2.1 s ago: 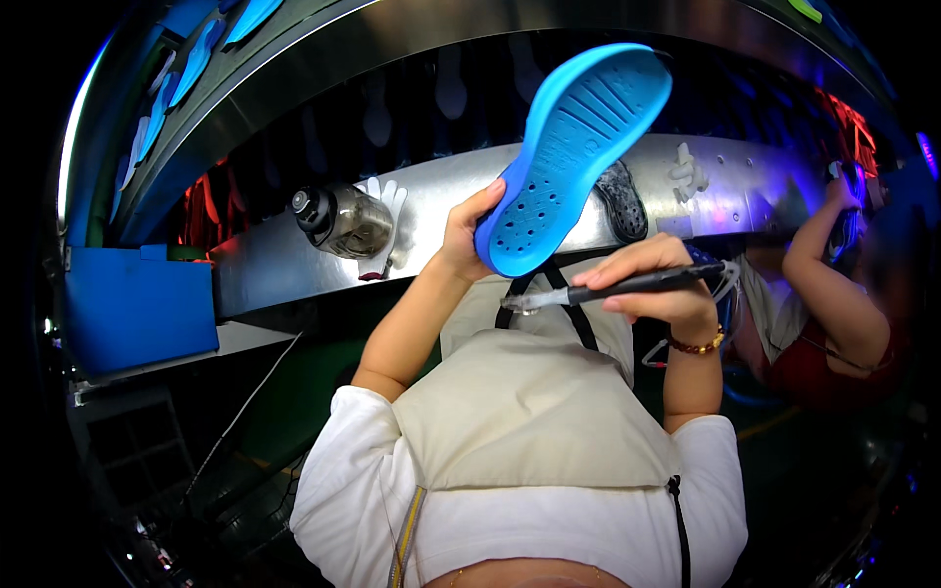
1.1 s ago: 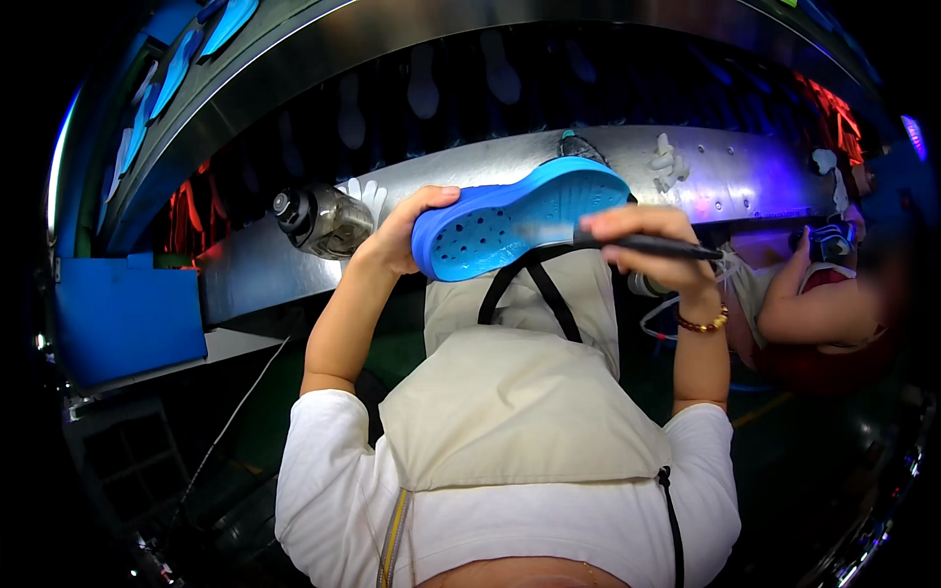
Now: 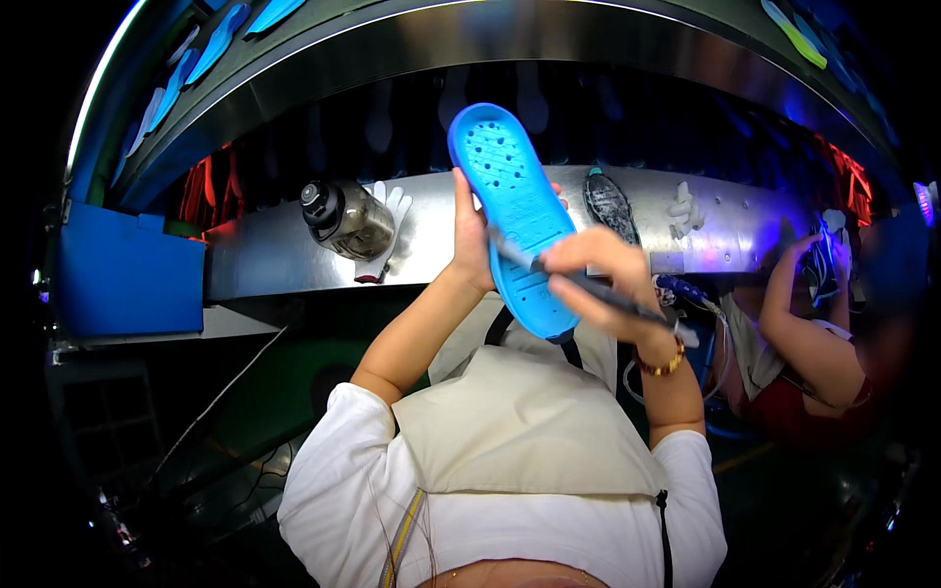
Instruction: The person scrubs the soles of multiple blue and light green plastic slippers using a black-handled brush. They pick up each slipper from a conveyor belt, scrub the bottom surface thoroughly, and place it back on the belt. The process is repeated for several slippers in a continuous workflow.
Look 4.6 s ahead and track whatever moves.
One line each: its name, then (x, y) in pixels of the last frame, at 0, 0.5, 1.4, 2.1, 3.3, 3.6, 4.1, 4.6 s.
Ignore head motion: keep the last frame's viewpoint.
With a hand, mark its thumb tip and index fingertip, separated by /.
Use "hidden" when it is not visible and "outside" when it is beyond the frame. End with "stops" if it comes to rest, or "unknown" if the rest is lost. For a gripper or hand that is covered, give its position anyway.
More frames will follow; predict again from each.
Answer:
black-handled brush: (585, 284) (601, 277) (611, 280) (621, 300) (612, 285) (655, 266) (676, 268) (674, 273)
blue slipper sole: (516, 220) (501, 182) (550, 150) (578, 259) (544, 195) outside outside outside
left hand: (452, 168)/(539, 164) (427, 135)/(513, 131) (483, 153)/(547, 149) (558, 225)/(570, 248) (499, 171)/(539, 176) outside (773, 68)/(761, 20) (795, 74)/(784, 32)
right hand: (565, 286)/(561, 267) (600, 296)/(592, 276) (590, 294)/(583, 273) (608, 317)/(594, 301) (616, 282)/(605, 267) (664, 260)/(651, 246) (672, 261)/(662, 249) (670, 266)/(663, 256)

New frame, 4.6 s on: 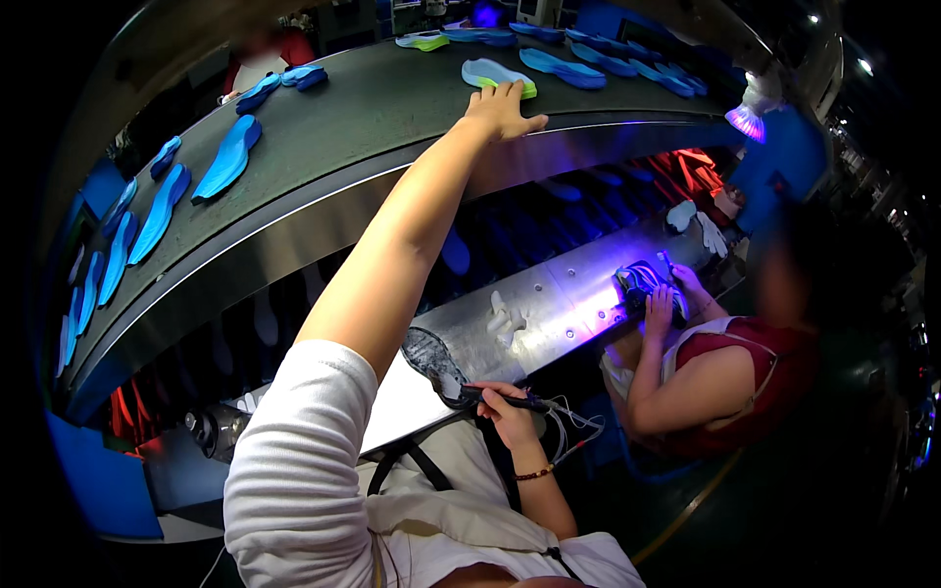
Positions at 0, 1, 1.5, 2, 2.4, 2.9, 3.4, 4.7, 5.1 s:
black-handled brush: (493, 397) (507, 389) (493, 371) (399, 390) (364, 399) (359, 413) (363, 463) (370, 467) (377, 474)
light blue and green slipper sole: (497, 76) (371, 123) (262, 307) (336, 438) (349, 430) (322, 438) (296, 438) (281, 392) (315, 423)
left hand: (540, 121)/(518, 84) (391, 135)/(376, 127) (265, 348)/(299, 311) (310, 399)/(365, 394) (317, 401)/(361, 384) (289, 404)/(343, 389) (266, 404)/(322, 388) (270, 403)/(314, 383) (301, 408)/(344, 409)
right hand: (485, 393)/(475, 386) (505, 381)/(495, 376) (499, 374)/(490, 355) (397, 392)/(387, 379) (349, 403)/(343, 390) (347, 426)/(338, 414) (355, 470)/(338, 456) (363, 477)/(347, 460) (377, 492)/(354, 480)

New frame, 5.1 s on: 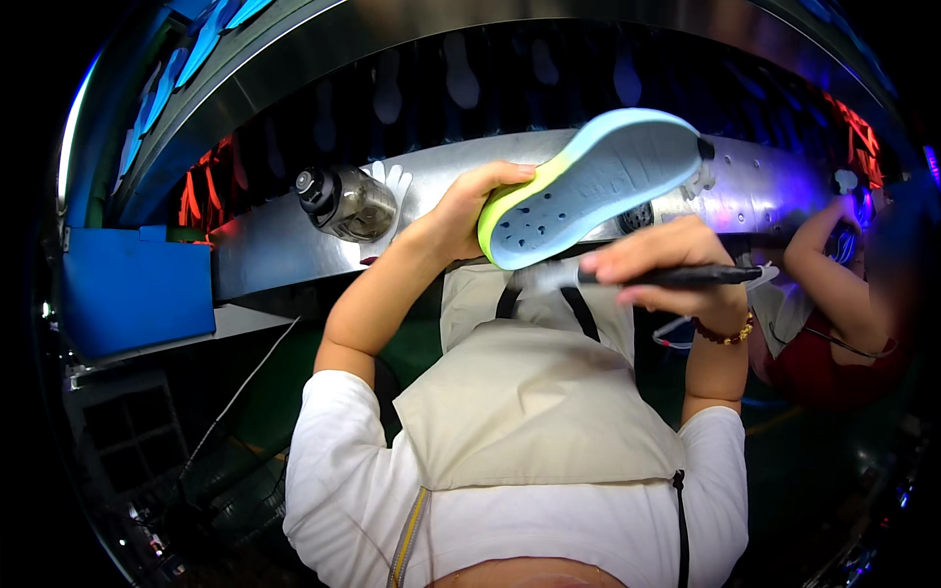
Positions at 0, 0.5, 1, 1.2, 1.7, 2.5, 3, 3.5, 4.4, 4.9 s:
black-handled brush: (635, 276) (641, 291) (640, 239) (648, 289) (599, 217) (603, 279) (587, 261) (617, 224) (616, 262) (654, 258)
light blue and green slipper sole: (591, 185) (557, 232) (542, 209) (525, 204) (530, 186) (494, 161) (518, 133) (542, 125) (591, 172) (567, 232)
left hand: (531, 167)/(574, 187) (522, 189)/(542, 211) (468, 168)/(508, 192) (438, 148)/(492, 170) (472, 144)/(558, 146) (411, 126)/(520, 110) (468, 136)/(526, 113) (482, 136)/(540, 106) (541, 132)/(586, 145) (554, 180)/(572, 211)
right hand: (619, 301)/(602, 277) (628, 306)/(609, 288) (629, 274)/(619, 251) (632, 310)/(624, 273) (580, 218)/(577, 201) (591, 282)/(580, 262) (588, 261)/(579, 239) (603, 235)/(596, 210) (602, 273)/(589, 253) (636, 285)/(617, 268)

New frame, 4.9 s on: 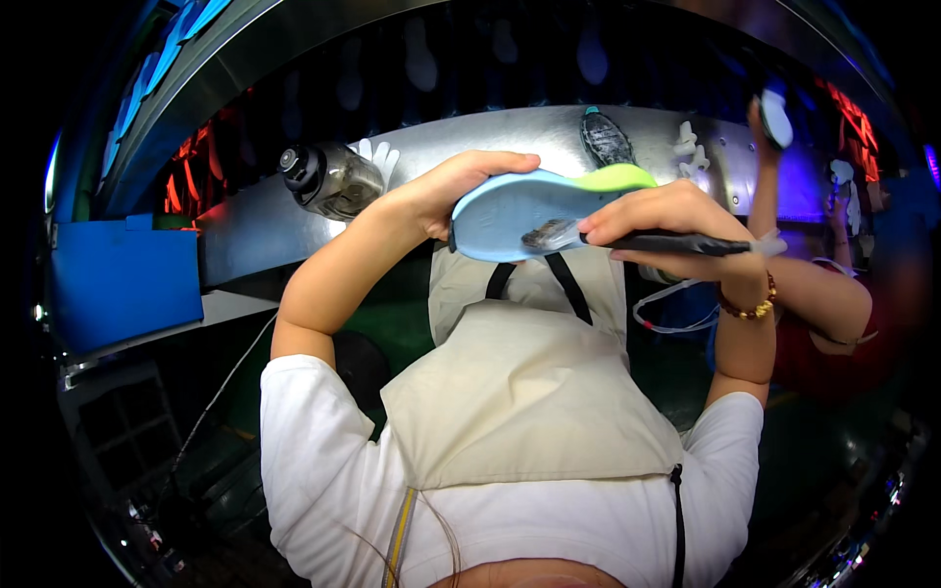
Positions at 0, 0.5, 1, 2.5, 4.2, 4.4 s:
black-handled brush: (640, 240) (660, 231) (635, 190) (565, 212) (635, 188) (684, 196)
light blue and green slipper sole: (551, 210) (524, 187) (548, 162) (522, 145) (515, 155) (483, 31)
left hand: (537, 158)/(556, 189) (496, 145)/(524, 170) (491, 128)/(547, 144) (482, 129)/(526, 130) (480, 133)/(518, 139) outside
right hand: (621, 268)/(601, 250) (646, 250)/(630, 226) (642, 207)/(623, 177) (550, 209)/(549, 183) (673, 177)/(644, 173) (713, 196)/(690, 184)

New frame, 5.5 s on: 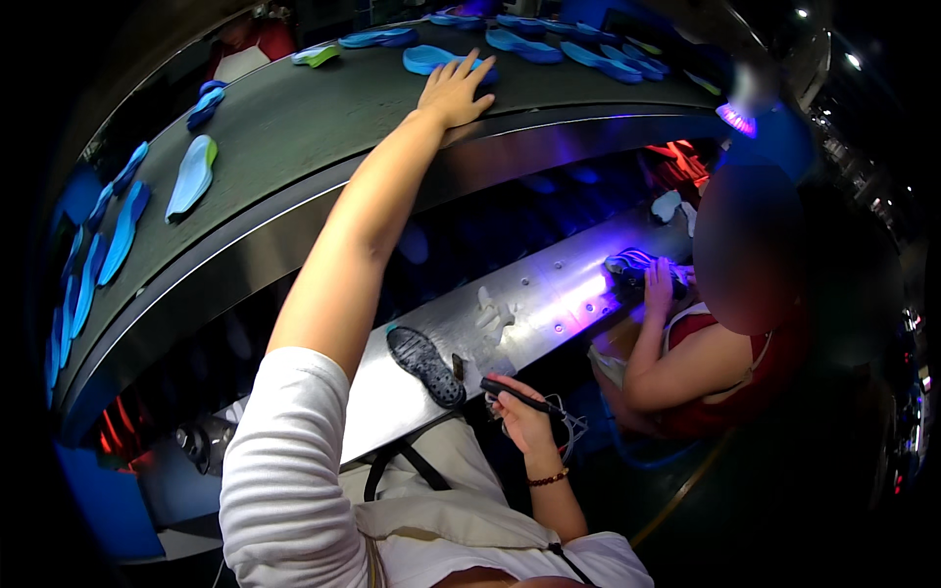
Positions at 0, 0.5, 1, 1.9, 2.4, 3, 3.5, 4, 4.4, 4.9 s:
black-handled brush: (507, 392) (499, 385) (496, 369) (362, 467) (351, 474) (372, 496) (379, 466) (364, 467) (394, 504) (399, 472)
blue slipper sole: (445, 63) (390, 118) (250, 354) (300, 436) (307, 453) (252, 445) (242, 439) (270, 412) (343, 451) (329, 471)
left hand: (490, 98)/(489, 58) (401, 114)/(385, 113) (254, 427)/(279, 373) (270, 413)/(322, 394) (267, 416)/(322, 390) (224, 427)/(283, 390) (212, 415)/(264, 376) (258, 421)/(311, 392) (315, 437)/(359, 435) (303, 441)/(345, 442)
right hand: (501, 396)/(498, 376) (501, 387)/(495, 375) (503, 371)/(495, 355) (351, 473)/(344, 459) (351, 488)/(331, 476) (377, 508)/(356, 501) (377, 479)/(358, 465) (365, 477)/(347, 460) (399, 516)/(373, 513) (407, 485)/(382, 478)

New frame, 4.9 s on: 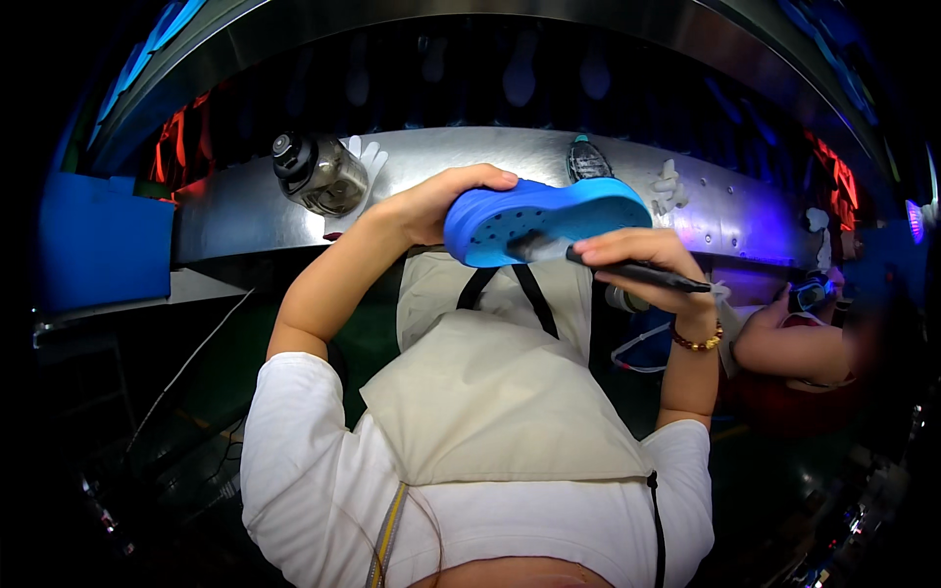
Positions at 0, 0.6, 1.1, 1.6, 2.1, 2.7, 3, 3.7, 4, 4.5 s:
black-handled brush: (610, 263) (619, 258) (558, 302) (597, 236) (584, 288) (590, 245) (601, 240) (589, 314) (602, 316) (609, 265)
blue slipper sole: (547, 222) (498, 176) (493, 182) (491, 163) (482, 140) (539, 114) (542, 116) (569, 224) (546, 242) (515, 227)
left hand: (512, 178)/(535, 209) (420, 120)/(494, 129) (441, 133)/(512, 135) (411, 115)/(504, 98) (405, 87)/(494, 84) (460, 127)/(540, 118) (461, 122)/(537, 115) (540, 171)/(559, 196) (532, 200)/(540, 221) (488, 194)/(498, 206)
right hand: (603, 283)/(590, 261) (616, 271)/(612, 248) (547, 297)/(537, 285) (571, 254)/(569, 228) (574, 295)/(562, 277) (587, 252)/(583, 227) (593, 247)/(589, 221) (572, 324)/(557, 311) (591, 315)/(572, 304) (599, 276)/(588, 257)

